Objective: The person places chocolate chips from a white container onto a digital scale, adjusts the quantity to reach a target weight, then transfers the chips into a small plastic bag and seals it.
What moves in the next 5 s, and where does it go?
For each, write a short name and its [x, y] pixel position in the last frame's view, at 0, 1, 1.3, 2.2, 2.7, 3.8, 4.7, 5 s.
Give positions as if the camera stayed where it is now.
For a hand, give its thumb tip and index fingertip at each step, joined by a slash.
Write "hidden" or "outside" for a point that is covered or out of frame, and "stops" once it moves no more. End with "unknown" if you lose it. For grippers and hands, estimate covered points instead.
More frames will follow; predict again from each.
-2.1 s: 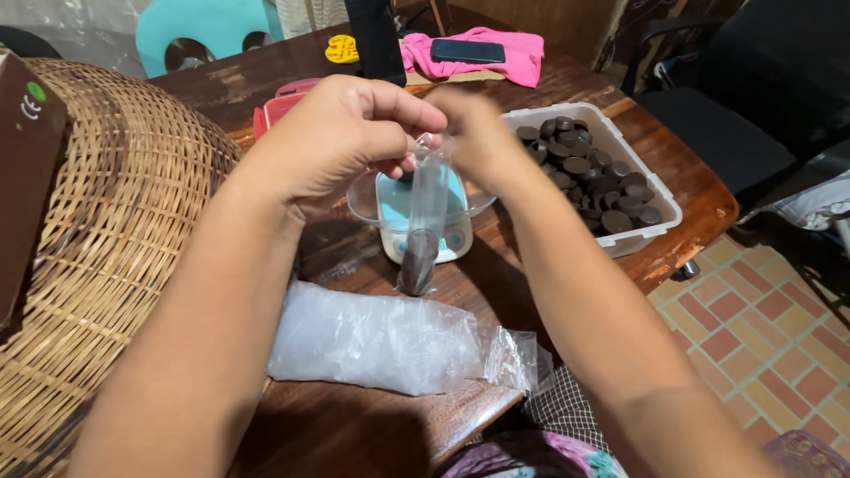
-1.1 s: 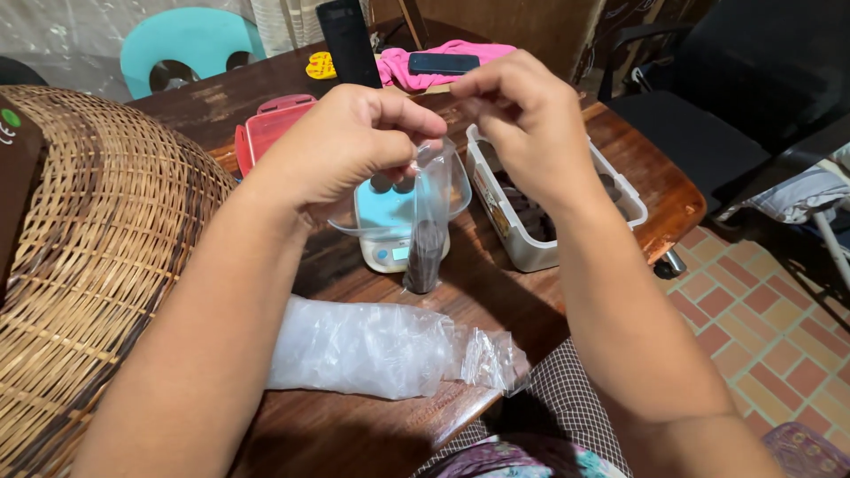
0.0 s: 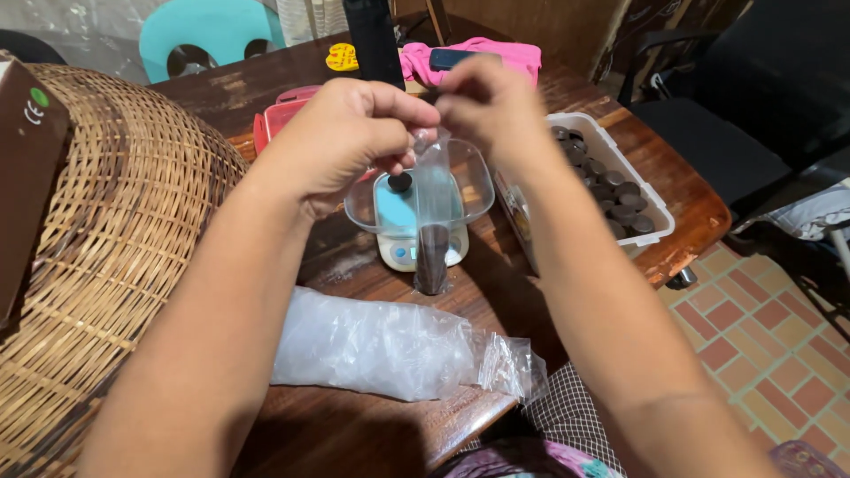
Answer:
narrow clear plastic bag of chocolate discs: [432, 223] [440, 215] [430, 220] [427, 225] [426, 227] [437, 222] [462, 227] [465, 229]
dark chocolate disc: [400, 182] [400, 182] [400, 182] [400, 182] [400, 182] [445, 137] hidden hidden
left hand: [407, 143]/[435, 121] [413, 139]/[443, 109] [411, 148]/[443, 117] [409, 159]/[441, 136] [407, 154]/[443, 125] [428, 141]/[452, 122] [470, 228]/[473, 182] [468, 228]/[460, 187]
right hand: [442, 109]/[445, 95] [462, 149]/[439, 132] [445, 217]/[424, 203] [441, 221]/[420, 205] [453, 202]/[421, 167] [479, 134]/[469, 111] [469, 168]/[479, 160] [483, 193]/[487, 174]

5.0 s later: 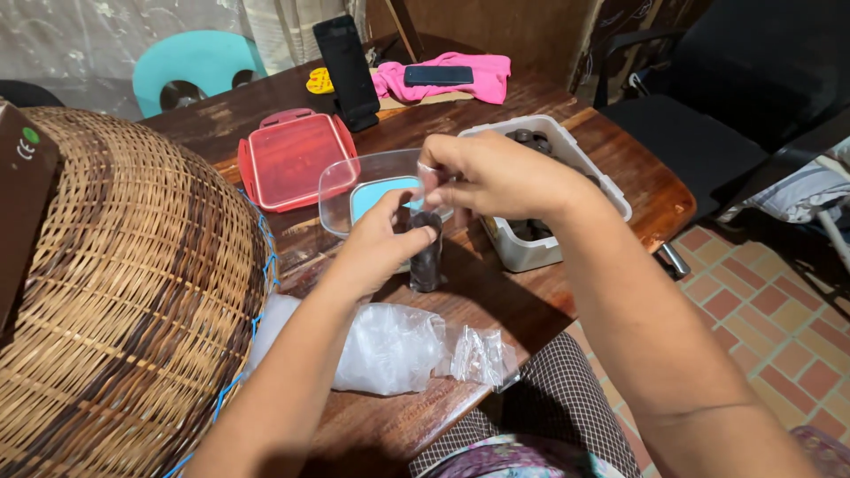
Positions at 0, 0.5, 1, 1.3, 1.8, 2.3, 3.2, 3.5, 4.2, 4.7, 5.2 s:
narrow clear plastic bag of chocolate discs: [425, 232] [428, 237] [427, 235] [426, 237] [426, 244] [426, 222] [447, 200] [444, 203] [396, 171] [415, 166] [415, 183]
left hand: [430, 232]/[423, 195] [427, 234]/[430, 215] [429, 235]/[428, 214] [429, 238]/[426, 216] [430, 237]/[423, 214] [426, 233]/[433, 193] [434, 173]/[469, 185] [442, 170]/[462, 188] [367, 135]/[388, 142] [384, 131]/[402, 140] [380, 144]/[395, 149]
right hand: [432, 197]/[435, 180] [428, 203]/[432, 187] [436, 193]/[435, 182] [444, 199]/[443, 184] [445, 233]/[446, 217] [431, 167]/[412, 154] [418, 106]/[418, 107] [433, 78]/[434, 84] [414, 220]/[427, 171] [446, 226]/[458, 179] [470, 215]/[436, 218]

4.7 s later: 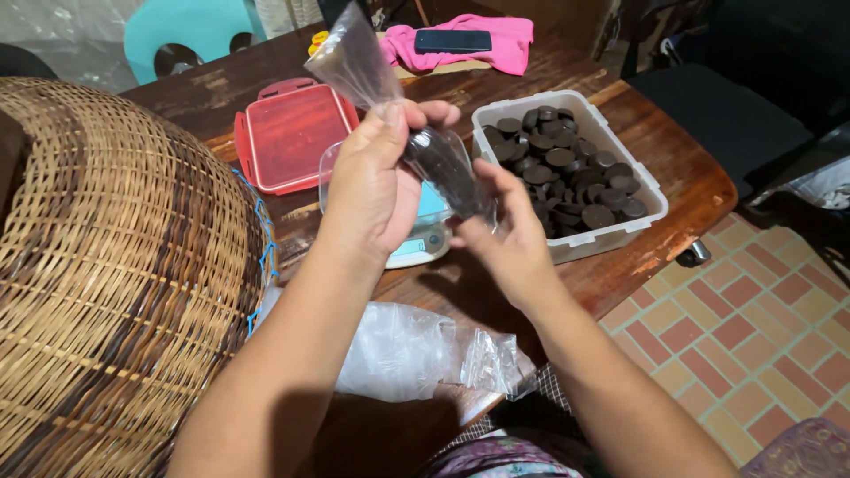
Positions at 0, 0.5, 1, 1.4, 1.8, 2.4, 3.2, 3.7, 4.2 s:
narrow clear plastic bag of chocolate discs: [429, 150] [428, 170] [421, 185] [415, 233] [429, 239] [393, 251] [423, 231] [508, 126] [451, 189]
left hand: [394, 106]/[415, 118] [388, 121]/[406, 128] [403, 125]/[425, 138] [441, 181]/[444, 203] [472, 173]/[481, 189] [442, 186]/[444, 198] [431, 201]/[428, 201] [450, 155]/[447, 155] [434, 169]/[428, 162]
right hand: [462, 221]/[478, 165] [492, 211]/[451, 212] [477, 207]/[483, 156] [483, 166]/[480, 156] [483, 176]/[462, 143] [459, 173]/[455, 157] [468, 162]/[470, 151] [478, 216]/[473, 211] [462, 170]/[468, 160]

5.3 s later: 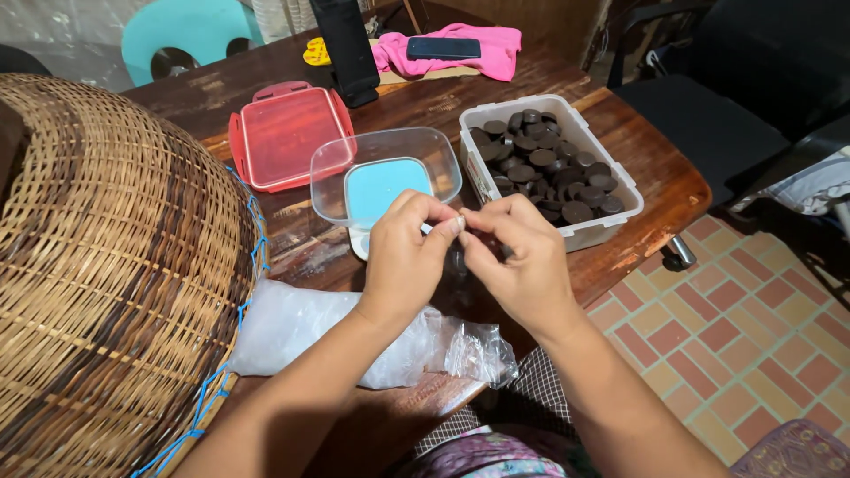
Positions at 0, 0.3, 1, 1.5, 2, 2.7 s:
left hand: [455, 222]/[447, 221] [461, 223]/[453, 221] [464, 224]/[454, 224] [458, 217]/[453, 219] [458, 221]/[454, 223] [463, 218]/[464, 210]
right hand: [466, 237]/[466, 213] [472, 229]/[473, 217] [478, 226]/[474, 220] [476, 223]/[476, 217] [475, 230]/[480, 222] [471, 219]/[474, 215]

